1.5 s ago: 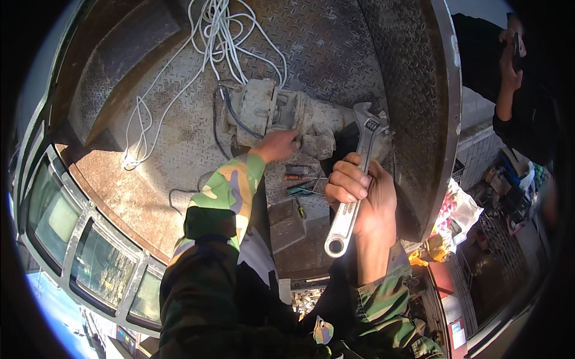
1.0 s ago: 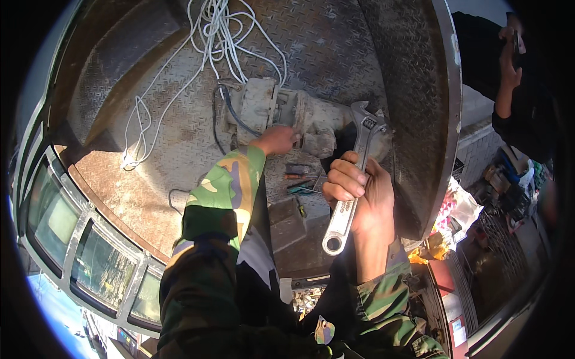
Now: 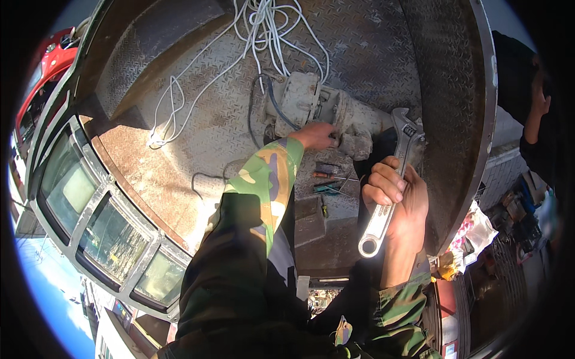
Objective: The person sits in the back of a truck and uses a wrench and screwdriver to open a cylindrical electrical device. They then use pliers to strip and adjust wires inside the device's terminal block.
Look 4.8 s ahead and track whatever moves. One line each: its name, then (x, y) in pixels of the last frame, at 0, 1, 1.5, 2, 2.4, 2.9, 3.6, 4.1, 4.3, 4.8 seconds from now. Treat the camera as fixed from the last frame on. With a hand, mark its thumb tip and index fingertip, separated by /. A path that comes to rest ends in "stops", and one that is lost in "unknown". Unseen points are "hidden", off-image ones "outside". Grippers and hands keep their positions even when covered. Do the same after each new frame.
silver adjustable wrench: (393, 182) (392, 183) (390, 185) (422, 210) (376, 217) (337, 167) (335, 152) stops
T-handle socket wrench: hidden hidden hidden hidden (353, 172) (353, 172) (350, 167) (355, 183) (355, 219) (372, 201)
left hand: (335, 146)/(333, 134) (333, 142)/(328, 136) (327, 144)/(331, 131) (276, 115)/(275, 110) (244, 132)/(241, 120) (317, 112)/(318, 95) (313, 109)/(313, 91) (325, 133)/(335, 113) (330, 137)/(341, 120) (332, 137)/(341, 123)
right hand: (401, 160)/(401, 164) (401, 159)/(403, 164) (398, 158)/(400, 163) (437, 189)/(428, 199) (376, 214)/(366, 223) (335, 163)/(333, 170) (340, 181)/(345, 182) (348, 201)/(348, 203) (359, 236)/(359, 237) (377, 232)/(379, 233)

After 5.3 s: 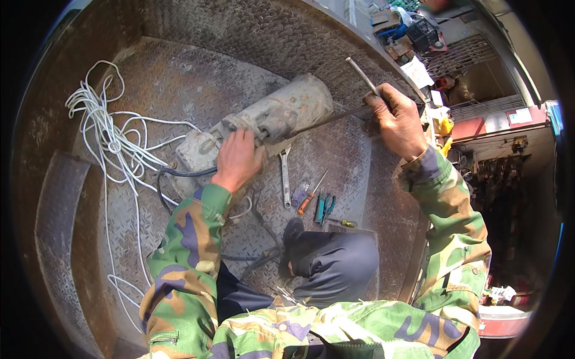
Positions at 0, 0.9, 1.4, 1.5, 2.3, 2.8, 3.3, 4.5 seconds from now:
T-handle socket wrench: (337, 118) (330, 127) (313, 123) (317, 128) (339, 122) (315, 124) (312, 139) (312, 100)
left hand: (261, 149)/(250, 134) (262, 150)/(251, 134) (257, 150)/(246, 137) (258, 150)/(248, 136) (257, 148)/(248, 133) (263, 134)/(262, 116) (313, 161)/(313, 150) (305, 121)/(299, 117)
right hand: (368, 98)/(370, 100) (349, 105)/(375, 117) (382, 104)/(341, 113) (384, 84)/(362, 113) (350, 89)/(339, 92) (349, 80)/(326, 92) (306, 112)/(299, 124) (326, 96)/(330, 85)

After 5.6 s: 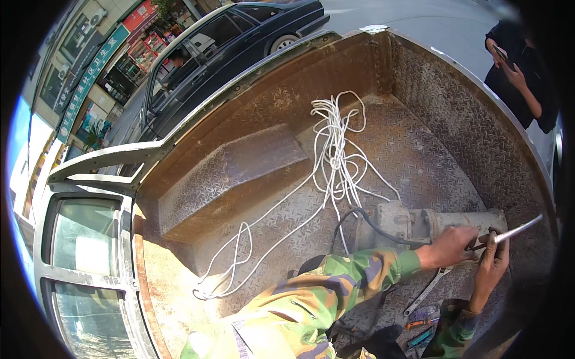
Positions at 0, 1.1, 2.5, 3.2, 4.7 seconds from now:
T-handle socket wrench: (482, 245) (506, 249) (511, 294) (514, 217) (482, 218)
left hand: (472, 254)/(473, 240) (443, 255)/(455, 248) (404, 298)/(408, 294) (434, 244)/(441, 226) (456, 229)/(459, 217)
right hand: (495, 236)/(492, 229) (515, 238)/(505, 238) (532, 289)/(529, 281) (552, 189)/(545, 188) (507, 192)/(499, 188)

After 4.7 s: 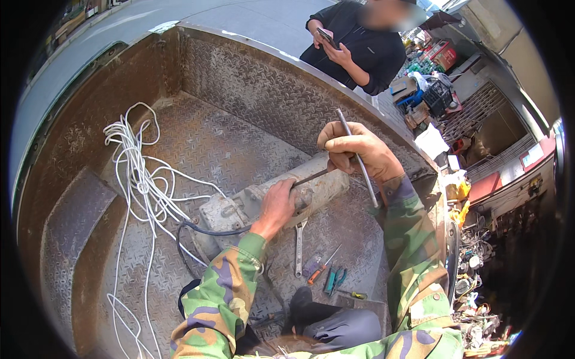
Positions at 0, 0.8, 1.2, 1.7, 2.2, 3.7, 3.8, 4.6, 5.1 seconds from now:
T-handle socket wrench: (319, 174) (312, 156) (303, 169) (304, 160) (312, 153) (359, 180) (360, 180) (365, 177) (346, 173)
left hand: (297, 191)/(294, 179) (300, 179)/(297, 175) (298, 180)/(298, 176) (297, 178)/(296, 175) (300, 177)/(299, 168) (284, 270)/(283, 262) (285, 268)/(284, 261) (276, 216)/(273, 201) (273, 215)/(272, 203)
right hand: (337, 142)/(327, 141) (329, 142)/(321, 135) (306, 151)/(312, 145) (303, 151)/(310, 146) (312, 149)/(317, 144) (377, 155)/(373, 155) (379, 155)/(375, 155) (393, 133)/(381, 141) (358, 134)/(352, 141)

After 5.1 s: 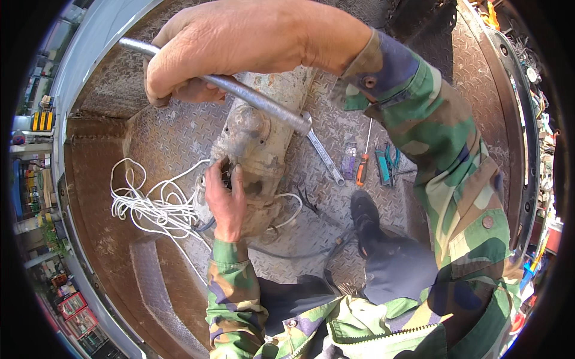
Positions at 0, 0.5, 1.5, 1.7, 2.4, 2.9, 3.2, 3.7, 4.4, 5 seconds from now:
T-handle socket wrench: (216, 85) (196, 36) (175, 61) (186, 47) (187, 48) (191, 46) (204, 35) (223, 27) (264, 38) (397, 104)
left hand: (237, 170)/(225, 159) (216, 168)/(206, 152) (231, 96)/(225, 94) (238, 81)/(230, 82) (238, 93)/(227, 76) (236, 91)/(231, 82) (244, 87)/(236, 72) (253, 91)/(243, 84) (247, 106)/(241, 102) (263, 96)/(255, 99)
right hand: (162, 40)/(174, 49) (133, 24)/(132, 37) (200, 66)/(197, 56) (207, 59)/(202, 46) (199, 56)/(210, 47) (206, 55)/(208, 48) (219, 50)/(217, 44) (221, 47)/(220, 34) (259, 6)/(260, 7) (394, 92)/(397, 94)

